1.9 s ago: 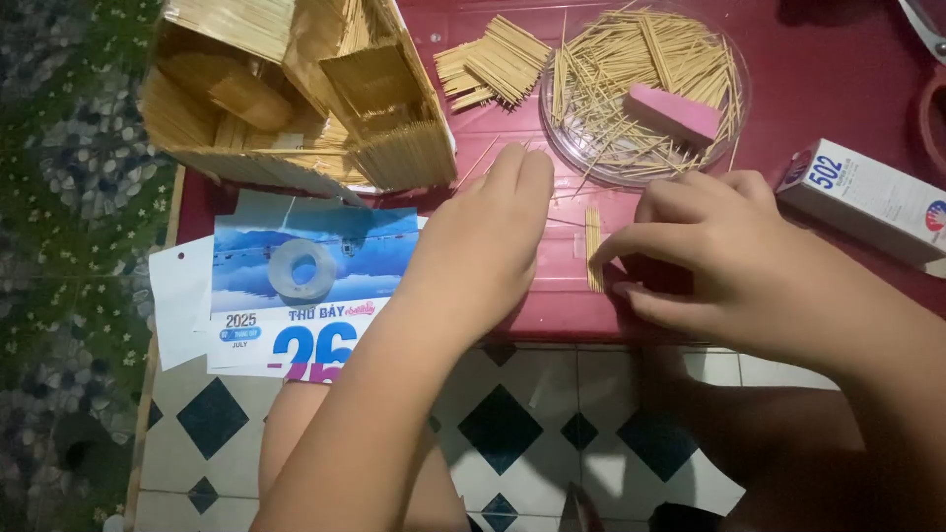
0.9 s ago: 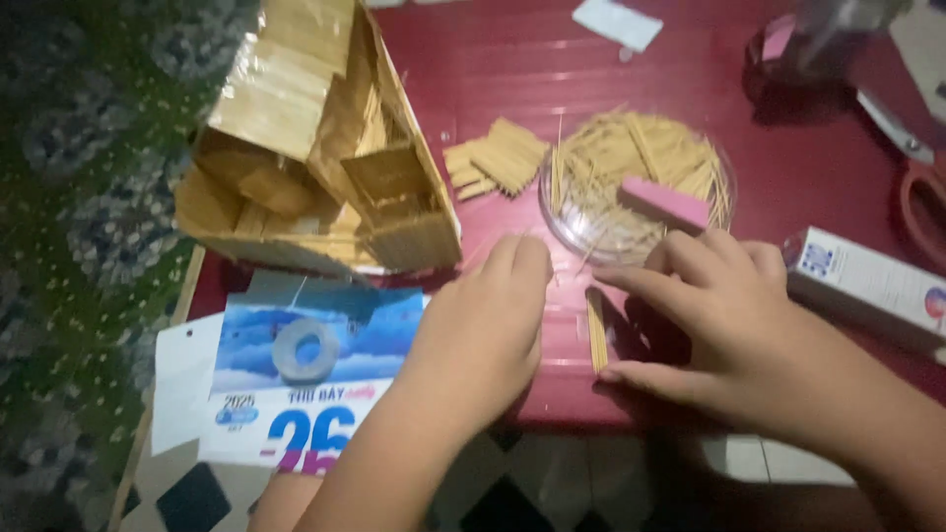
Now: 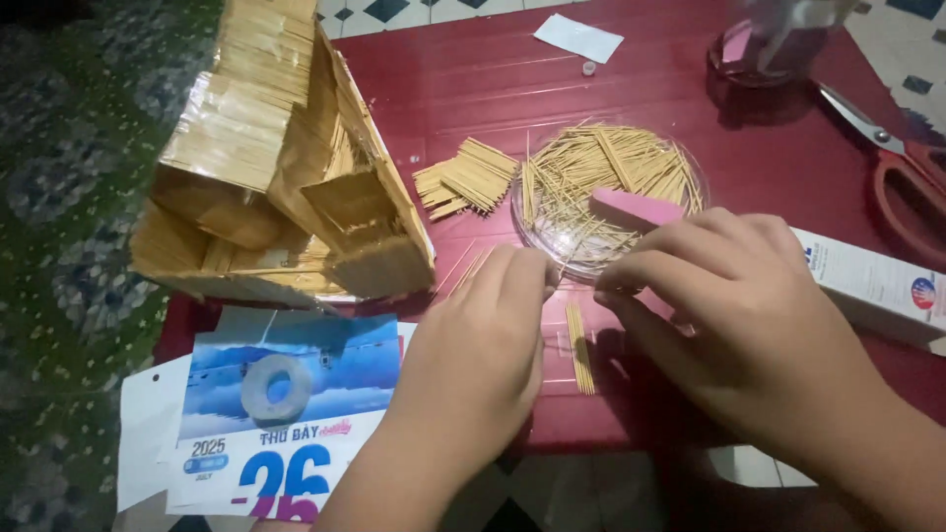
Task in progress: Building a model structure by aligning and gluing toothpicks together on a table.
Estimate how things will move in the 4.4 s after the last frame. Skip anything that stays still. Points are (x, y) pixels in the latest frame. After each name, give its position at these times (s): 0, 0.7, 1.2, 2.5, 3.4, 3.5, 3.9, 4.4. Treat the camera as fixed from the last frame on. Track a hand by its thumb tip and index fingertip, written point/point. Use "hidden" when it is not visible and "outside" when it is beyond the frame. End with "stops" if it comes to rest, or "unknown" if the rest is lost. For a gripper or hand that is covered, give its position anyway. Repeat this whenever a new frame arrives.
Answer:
single toothpick: (576, 273) (576, 288) (598, 335) (605, 309) (614, 324) (609, 348) (588, 354) (585, 350)
left hand: (517, 324)/(540, 300) (562, 288)/(563, 264) (581, 275)/(553, 229) (611, 320)/(624, 283) (585, 299)/(601, 279) (552, 307)/(558, 306) (541, 331)/(526, 358) (555, 325)/(527, 353)
right hand: (615, 316)/(605, 295) (607, 323)/(582, 292) (635, 405)/(597, 277) (605, 385)/(602, 254) (628, 396)/(612, 248) (623, 416)/(591, 278) (605, 420)/(571, 310) (603, 416)/(575, 310)

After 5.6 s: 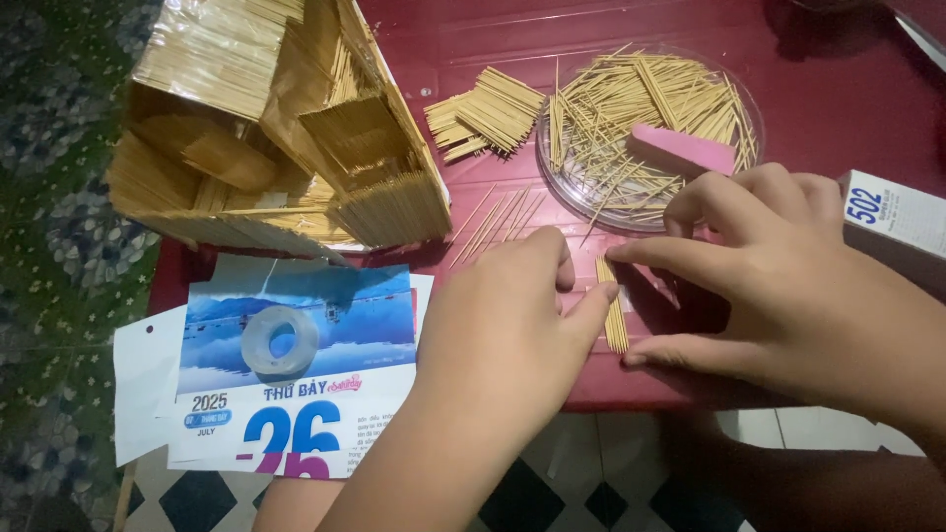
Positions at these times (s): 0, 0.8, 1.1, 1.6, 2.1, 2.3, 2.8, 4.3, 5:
right hand: (638, 365)/(613, 265) (641, 370)/(608, 269) (638, 340)/(609, 274) (633, 343)/(608, 267) (633, 342)/(611, 267) (635, 341)/(616, 270) (633, 340)/(611, 269) (622, 342)/(616, 281) (624, 328)/(604, 273)

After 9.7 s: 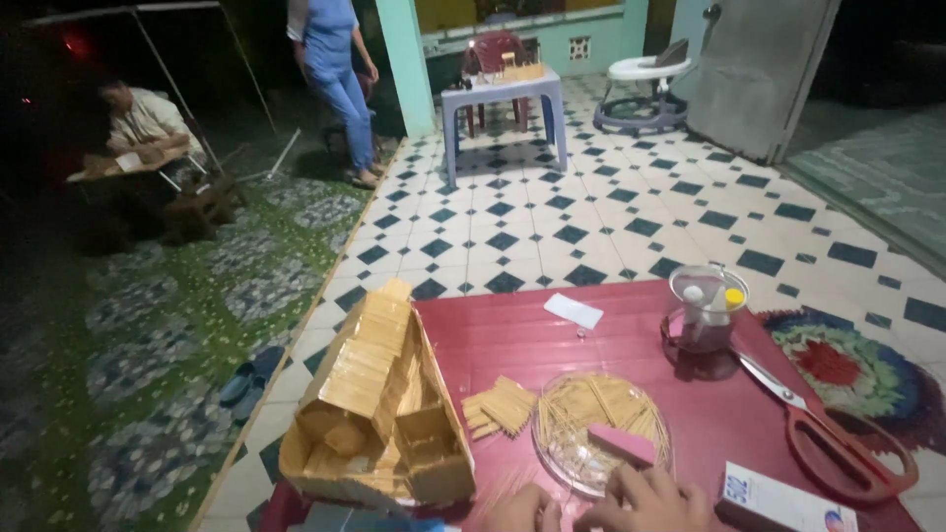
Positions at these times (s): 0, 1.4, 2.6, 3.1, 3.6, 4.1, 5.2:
left hand: (551, 508)/(548, 525) outside outside outside outside outside outside
right hand: outside/(584, 527) outside/(578, 525) outside/(577, 525) outside/(576, 528) outside outside outside

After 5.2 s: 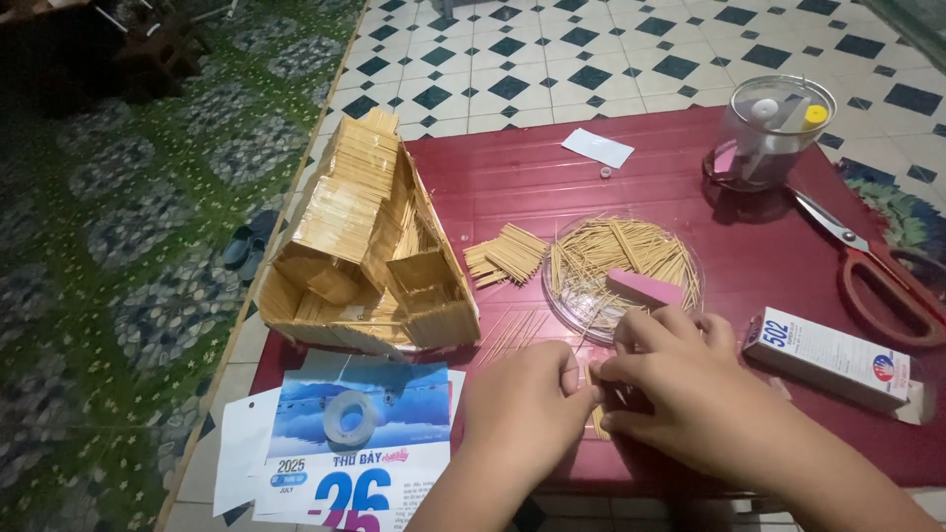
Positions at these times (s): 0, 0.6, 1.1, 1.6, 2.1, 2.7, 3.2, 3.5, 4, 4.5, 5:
pink sanding block: (645, 288) (645, 288) (645, 288) (645, 288) (645, 288) (645, 288) (641, 287) (640, 287) (637, 286) (606, 282) (641, 244)
left hand: (586, 390)/(567, 398) (593, 389)/(567, 401) (597, 389)/(569, 401) (590, 393)/(586, 389) (578, 387)/(586, 384) (537, 305)/(552, 294) (531, 296)/(548, 285) (599, 300)/(611, 285) (558, 263)/(587, 284) (583, 291)/(616, 288) (597, 279)/(607, 308)
right hand: (610, 423)/(603, 394) (608, 426)/(597, 381) (609, 426)/(606, 389) (614, 426)/(608, 400) (606, 422)/(608, 394) (623, 341)/(611, 307) (600, 314)/(597, 305) (603, 309)/(594, 299) (633, 312)/(651, 278) (632, 310)/(616, 258) (660, 281)/(661, 237)

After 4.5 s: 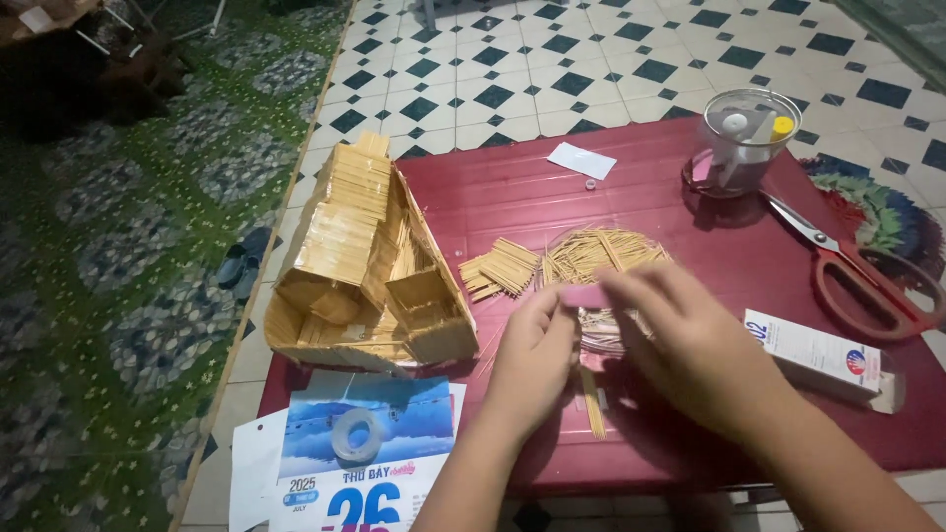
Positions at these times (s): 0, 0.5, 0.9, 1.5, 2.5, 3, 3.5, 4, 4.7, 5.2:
pink sanding block: (594, 297) (625, 259) (590, 297) (609, 287) (617, 270) (603, 287) (624, 267) (615, 278) stops
left hand: (574, 305)/(604, 300) (586, 293)/(596, 319) (573, 305)/(594, 303) (578, 302)/(600, 309) (583, 298)/(607, 302) (586, 296)/(609, 302) (580, 303)/(601, 308) (588, 306)/(610, 313) (583, 304)/(608, 310) (575, 302)/(597, 309)
right hand: (620, 320)/(602, 274) (645, 292)/(643, 250) (622, 316)/(604, 279) (642, 308)/(630, 283) (632, 294)/(631, 271) (628, 313)/(622, 277) (637, 296)/(643, 267) (637, 310)/(632, 275) stops

